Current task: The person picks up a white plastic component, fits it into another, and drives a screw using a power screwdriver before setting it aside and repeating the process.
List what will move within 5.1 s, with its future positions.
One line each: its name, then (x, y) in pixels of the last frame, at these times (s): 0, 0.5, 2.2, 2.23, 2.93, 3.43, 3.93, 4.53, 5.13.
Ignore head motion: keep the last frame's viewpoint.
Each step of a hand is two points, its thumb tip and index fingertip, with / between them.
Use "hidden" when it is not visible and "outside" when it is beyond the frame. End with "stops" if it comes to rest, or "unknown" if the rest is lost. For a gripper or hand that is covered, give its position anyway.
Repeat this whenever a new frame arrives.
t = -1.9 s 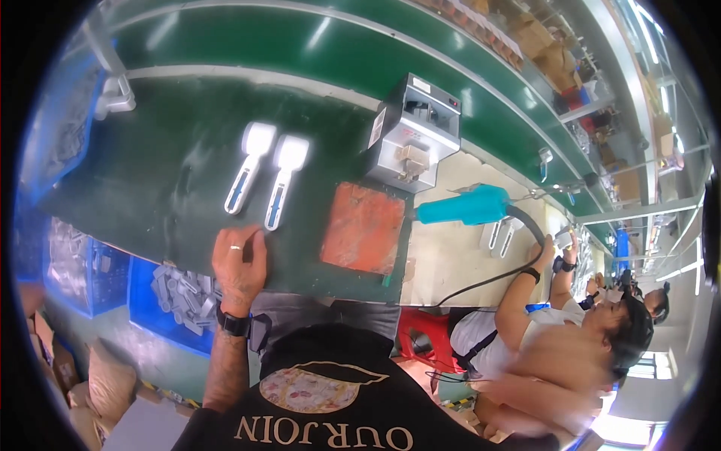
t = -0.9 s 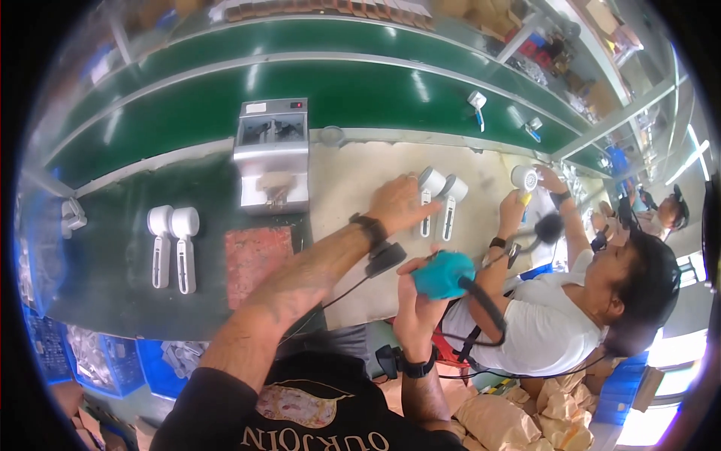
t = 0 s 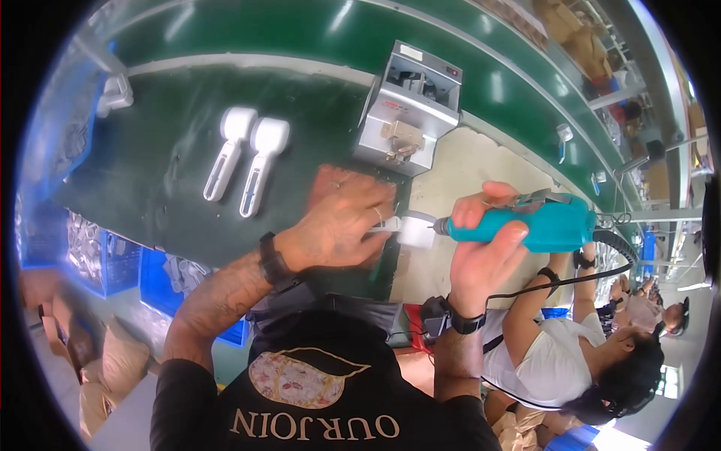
teal power screwdriver: (524, 225) (496, 135) (480, 169) (489, 168) (498, 186) (477, 204) (466, 198) (492, 283) (505, 303)
white plastic handheld device: (398, 227) (398, 219) (395, 211) (396, 211) (397, 211) (392, 209) (387, 207) (283, 168) (254, 139)
white plastic handheld device: (261, 162) (261, 162) (261, 162) (261, 162) (261, 162) (261, 162) (261, 162) (255, 158) (229, 137)
left hand: (383, 231)/(388, 213) (389, 228)/(395, 202) (388, 223)/(389, 195) (388, 223)/(388, 196) (384, 216)/(394, 192) (381, 217)/(387, 195) (378, 216)/(385, 191) (278, 188)/(265, 174) (312, 157)/(306, 145)
right hand: (522, 233)/(487, 184) (474, 117)/(450, 106) (449, 155)/(430, 152) (454, 149)/(433, 146) (474, 178)/(448, 160) (448, 201)/(432, 180) (434, 199)/(423, 187) (491, 304)/(461, 255) (475, 320)/(454, 270)

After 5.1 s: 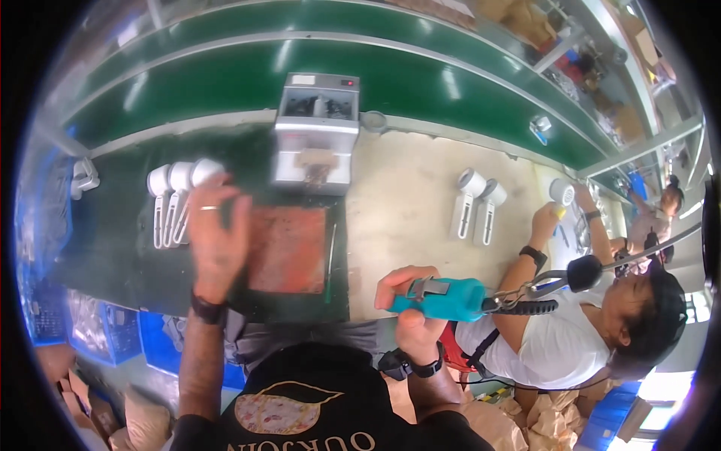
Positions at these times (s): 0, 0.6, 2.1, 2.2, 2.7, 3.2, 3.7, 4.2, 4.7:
teal power screwdriver: (442, 299) (466, 309) (384, 170) (379, 175) (368, 179) (381, 139) (381, 150) (384, 205) (378, 205)
white plastic handheld device: (466, 201) (464, 196) (331, 231) (327, 232) (323, 234) (329, 232) stops
left hand: (243, 201)/(233, 191) (463, 206)/(452, 193) (329, 248)/(328, 216) (327, 247)/(324, 216) (328, 248)/(323, 219) (327, 246)/(324, 217) (317, 240)/(323, 215) stops
right hand: (409, 323)/(393, 276) (432, 327)/(427, 282) (353, 171)/(345, 162) (347, 175)/(341, 165) (338, 183)/(335, 187) (349, 132)/(341, 128) (343, 147)/(339, 152) (356, 205)/(348, 189) (346, 211)/(342, 206)

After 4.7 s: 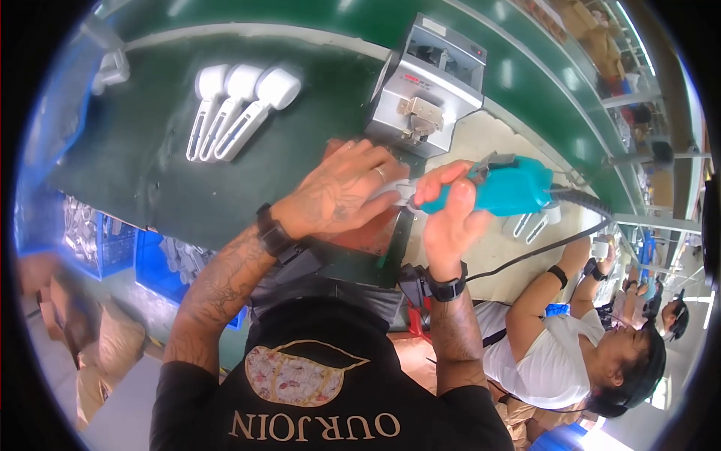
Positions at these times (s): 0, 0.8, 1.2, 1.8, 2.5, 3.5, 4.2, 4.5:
teal power screwdriver: (491, 189) (523, 290) (522, 314) (529, 260) (499, 104) (488, 159) (498, 109) (491, 112)
white plastic handheld device: (402, 191) (279, 129) stops
white plastic handheld device: (524, 222) (524, 222) (532, 207) (452, 226) (401, 192) stops
left hand: (389, 198)/(398, 174) (314, 146)/(331, 128) (533, 215)/(523, 197) (421, 230)/(435, 220) (394, 208)/(401, 175) (396, 208)/(400, 174) (396, 207)/(399, 175) (391, 203)/(397, 175)
right hand: (463, 185)/(444, 174) (506, 304)/(486, 252) (503, 329)/(487, 281) (515, 265)/(500, 228) (479, 86)/(458, 80) (459, 150)/(439, 149) (475, 88)/(456, 84) (464, 96)/(446, 95)

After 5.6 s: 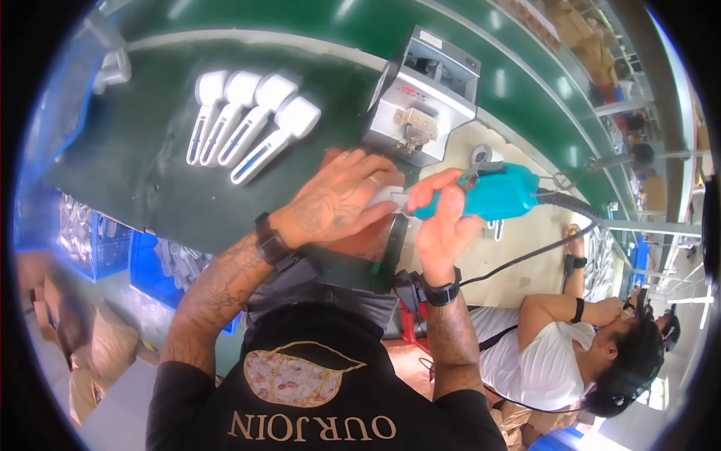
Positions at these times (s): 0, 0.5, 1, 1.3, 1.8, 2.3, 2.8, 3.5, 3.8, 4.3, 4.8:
teal power screwdriver: (481, 194) (510, 276) (512, 295) (510, 312) (512, 290) (527, 236) (509, 195) (481, 218) (462, 223) (504, 241) (517, 132)
white plastic handheld device: (398, 197) (310, 151) (278, 129) stops
white plastic handheld device: (482, 161) (482, 161) (482, 161) (482, 161) (481, 216) (413, 219) (395, 221) (381, 222) (376, 223) (390, 221) (398, 218)
left hand: (387, 208)/(396, 181) (288, 177)/(316, 149) (411, 189)/(407, 165) (495, 193)/(476, 176) (448, 222)/(445, 202) (393, 223)/(398, 202) (395, 234)/(400, 204) (394, 232)/(399, 201) (392, 230)/(401, 197) (400, 232)/(400, 207) (398, 227)/(403, 201)
right hand: (454, 193)/(438, 182) (514, 292)/(477, 247) (500, 310)/(477, 263) (491, 326)/(476, 278) (497, 303)/(480, 259) (512, 246)/(476, 195) (502, 194)/(459, 156) (450, 222)/(429, 176) (418, 225)/(416, 177) (494, 255)/(465, 179) (509, 115)/(477, 98)

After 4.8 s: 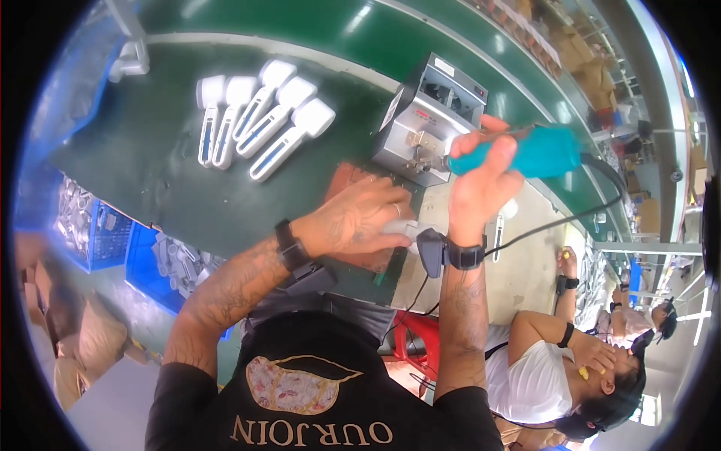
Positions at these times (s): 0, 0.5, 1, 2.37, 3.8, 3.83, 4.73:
teal power screwdriver: (518, 154) (495, 151) (500, 201) (500, 165) (517, 309) (512, 306) (512, 318)
white plastic handheld device: (406, 229) (409, 221) (408, 223) (401, 224) (354, 182) (343, 169) (322, 156)
left hand: (402, 239)/(407, 215) (396, 231)/(405, 204) (397, 234)/(404, 206) (389, 224)/(400, 199) (338, 198)/(346, 177) (325, 185)/(332, 163) (421, 252)/(425, 219)
right hand: (512, 138)/(483, 122) (477, 138)/(455, 135) (484, 192)/(461, 174) (478, 150)/(457, 145) (529, 322)/(495, 274) (526, 323)/(492, 276) (505, 334)/(478, 285)

